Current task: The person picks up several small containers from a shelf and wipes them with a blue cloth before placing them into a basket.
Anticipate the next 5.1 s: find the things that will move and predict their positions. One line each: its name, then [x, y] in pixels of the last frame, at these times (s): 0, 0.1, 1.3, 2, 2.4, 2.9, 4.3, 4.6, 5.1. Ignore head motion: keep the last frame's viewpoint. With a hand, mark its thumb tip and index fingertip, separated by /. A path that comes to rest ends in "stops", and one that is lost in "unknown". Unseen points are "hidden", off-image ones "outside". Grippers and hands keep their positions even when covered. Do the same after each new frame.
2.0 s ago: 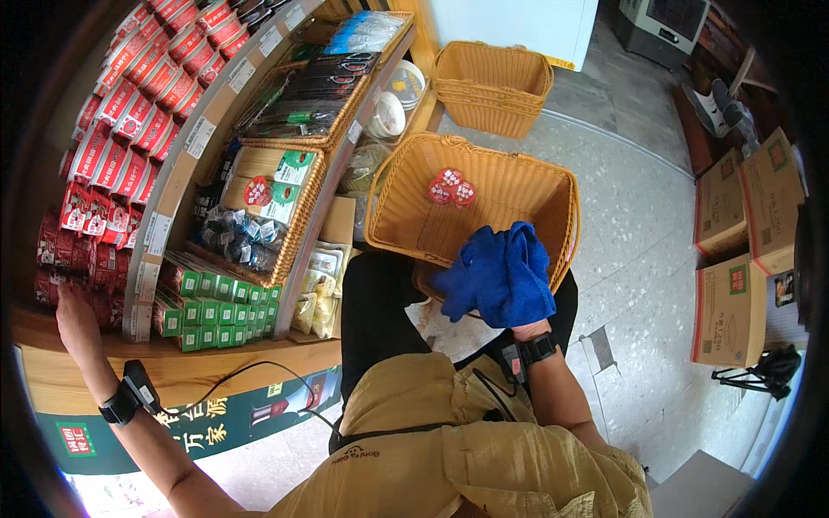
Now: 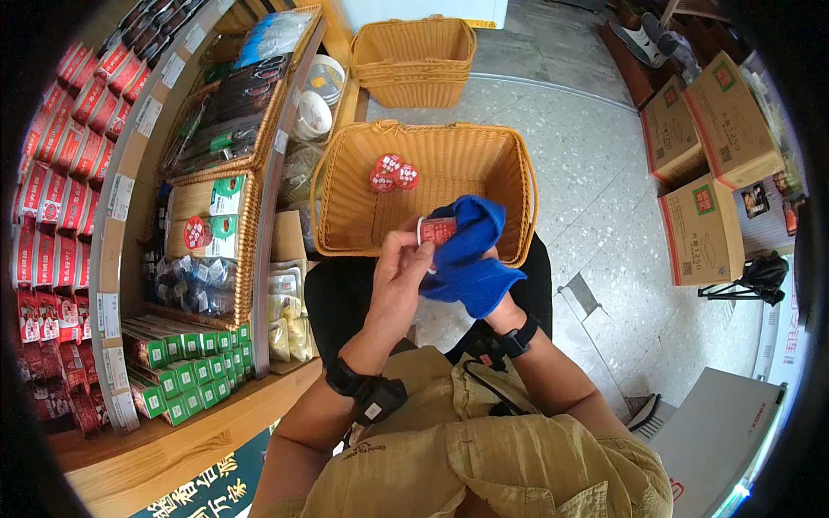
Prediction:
blue cloth: [471, 256] [474, 255] [470, 268] [458, 269] [475, 253] [473, 255] [499, 249] [498, 254] [483, 273]
small red-lidded sauce cup: [438, 232] [439, 233] [431, 246] [436, 252] [442, 259] [448, 246] [386, 212] [384, 203] [384, 203]
left hand: [421, 245]/[426, 240] [428, 245]/[432, 238] [431, 250]/[416, 214] [448, 277]/[436, 231] [453, 283]/[442, 235] [445, 265]/[445, 213] [387, 216]/[378, 205] [381, 194]/[375, 186] [68, 348]/[45, 340]
right hand: [437, 262]/[442, 230] [438, 262]/[443, 231] [462, 256]/[461, 226] [437, 269]/[451, 223] [461, 250]/[458, 241] [462, 254]/[463, 236] [512, 240]/[507, 233] [523, 232]/[507, 224] [512, 231]/[482, 224]

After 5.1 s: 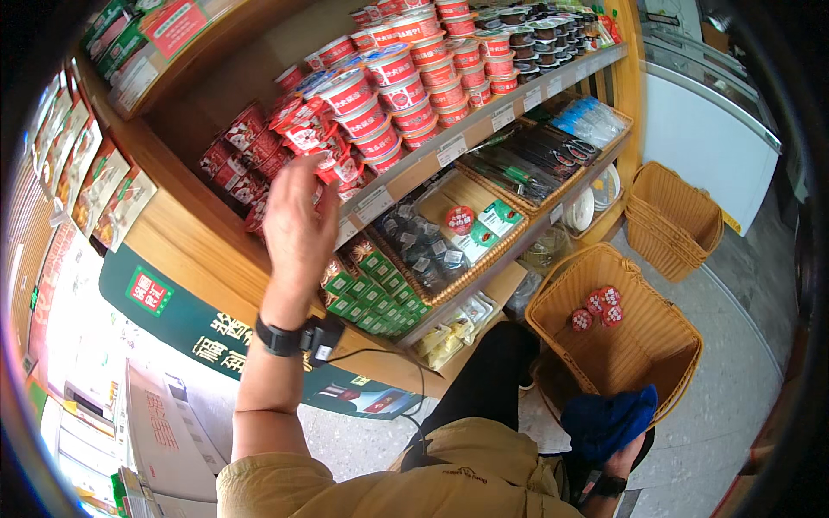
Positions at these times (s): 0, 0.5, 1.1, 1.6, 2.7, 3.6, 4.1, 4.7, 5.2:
blue cloth: [609, 420] [610, 430] [605, 426] [620, 403] [621, 408] [596, 393] [605, 407] [609, 413] [610, 404]
small red-lidded sauce cup: hidden [289, 177] [278, 171] [435, 245] [611, 385] [589, 372] [588, 377] [595, 384] [601, 375]
left hand: [334, 187]/[321, 160] [313, 189]/[281, 163] [288, 170]/[259, 155] [454, 282]/[422, 202] [596, 410]/[618, 360] [593, 345]/[611, 366] [594, 341]/[611, 370] [601, 348]/[610, 374] [593, 351]/[609, 362]
right hand: [650, 406]/[636, 387] [647, 426]/[644, 399] [643, 415]/[633, 400] [649, 400]/[639, 377] [627, 396]/[623, 370] [582, 390]/[614, 364] [595, 401]/[607, 385] [603, 408]/[612, 395] [600, 401]/[620, 386]

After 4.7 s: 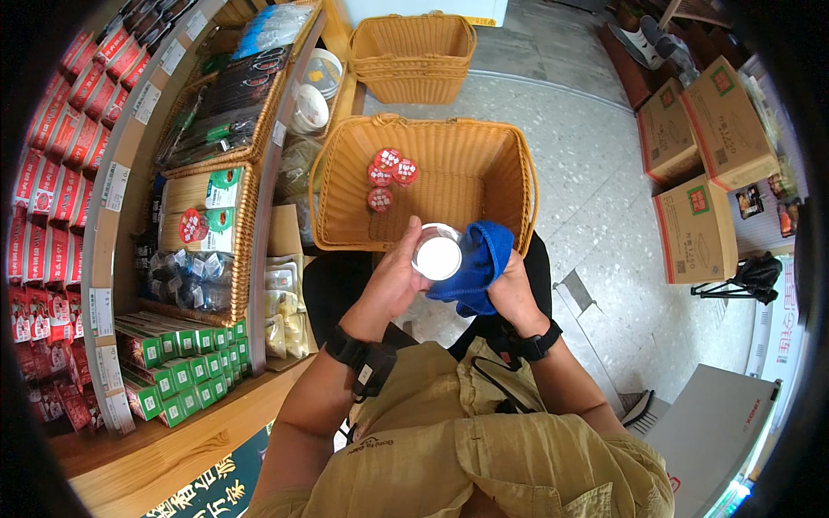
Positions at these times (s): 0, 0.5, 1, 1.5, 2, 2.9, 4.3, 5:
blue cloth: [478, 265] [471, 256] [480, 247] [475, 247] [477, 248] [478, 241] [485, 250] [488, 254]
small red-lidded sauce cup: [437, 254] [436, 239] [436, 251] [433, 245] [438, 248] [425, 229] [388, 212] [374, 202]
left hand: [410, 219]/[444, 231] [405, 227]/[432, 221] [413, 236]/[434, 231] [404, 235]/[421, 225] [410, 237]/[427, 228] [400, 229]/[408, 227] [369, 214]/[374, 215] [367, 200]/[366, 204]
right hand: [466, 266]/[464, 248] [458, 263]/[465, 233] [466, 253]/[467, 228] [464, 248]/[465, 235] [464, 247]/[463, 232] [480, 234]/[480, 222] [497, 241]/[495, 231] [505, 247]/[503, 237]

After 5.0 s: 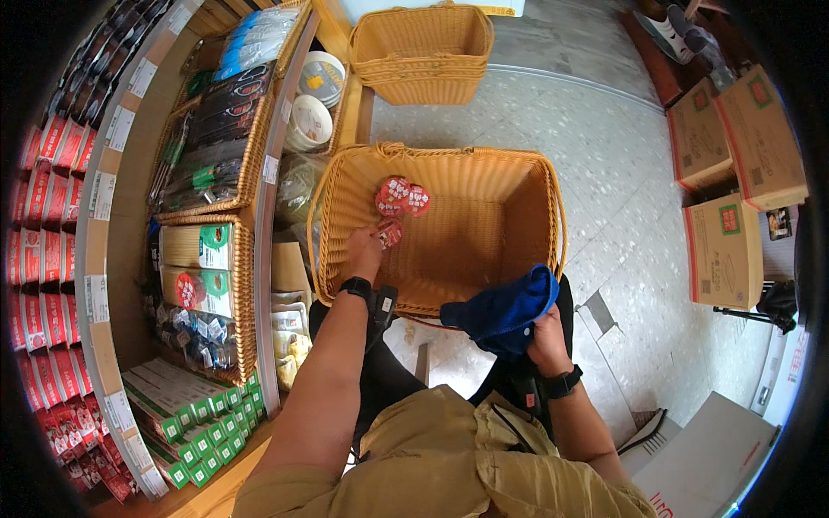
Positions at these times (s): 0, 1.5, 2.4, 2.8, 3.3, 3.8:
small red-lidded sauce cup: [382, 237] [396, 233] [419, 230] stops
small red-lidded sauce cup: hidden hidden hidden [113, 516] [105, 476] [120, 512]
left hand: [374, 233]/[374, 235] [399, 238]/[391, 244] [382, 232]/[394, 237] [117, 450]/[105, 440] [108, 466]/[107, 470] [116, 516]/[120, 511]
right hand: [524, 303]/[523, 293] [527, 301]/[525, 291] [538, 295]/[525, 275] [531, 298]/[512, 271] [533, 294]/[517, 268] [535, 298]/[518, 278]

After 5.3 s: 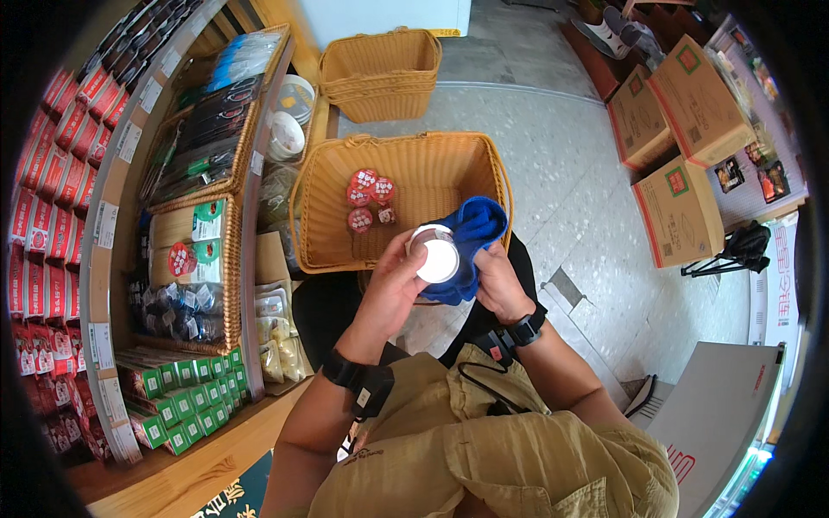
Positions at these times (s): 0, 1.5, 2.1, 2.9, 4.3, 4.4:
blue cloth: [470, 243] [439, 263] [458, 253] [457, 251] [479, 246] [479, 247]
small red-lidded sauce cup: [434, 254] [411, 266] [413, 249] [420, 249] [358, 220] [359, 219]
left hand: [418, 246]/[431, 230] [390, 243]/[399, 242] [395, 250]/[414, 238] [426, 259]/[418, 237] [364, 244]/[346, 221] [364, 241]/[346, 221]
right hand: [460, 244]/[452, 228] [427, 264]/[424, 247] [444, 257]/[445, 235] [453, 245]/[451, 239] [485, 235]/[484, 228] [487, 235]/[485, 228]

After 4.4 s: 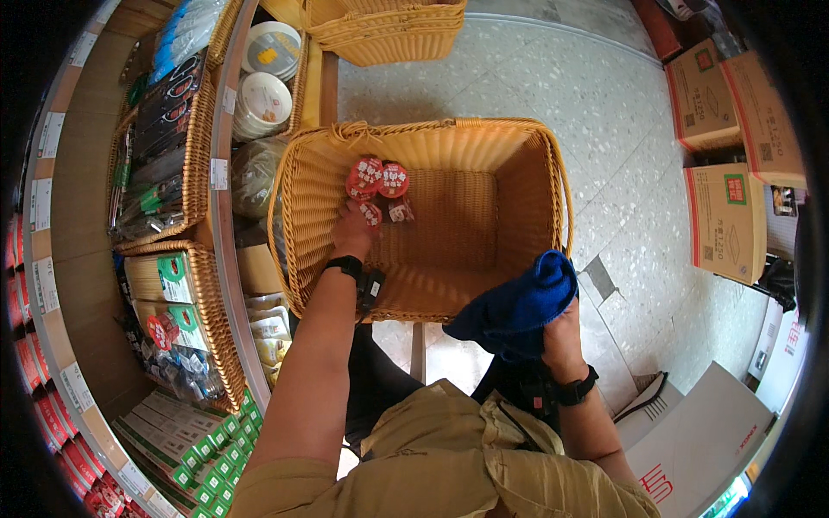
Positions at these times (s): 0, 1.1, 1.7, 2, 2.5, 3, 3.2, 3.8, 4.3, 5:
blue cloth: [521, 310] [517, 304] [515, 306] [514, 307] [514, 306] [514, 304] [513, 305] [512, 326] [481, 349] [485, 371]
left hand: [374, 234]/[350, 209] [397, 222]/[397, 223] [394, 225]/[398, 223] [404, 221]/[409, 222] [419, 219]/[413, 220] [402, 217]/[401, 218] [395, 221]/[396, 219] [401, 233]/[401, 222] [463, 381]/[420, 340] [458, 429]/[457, 407]

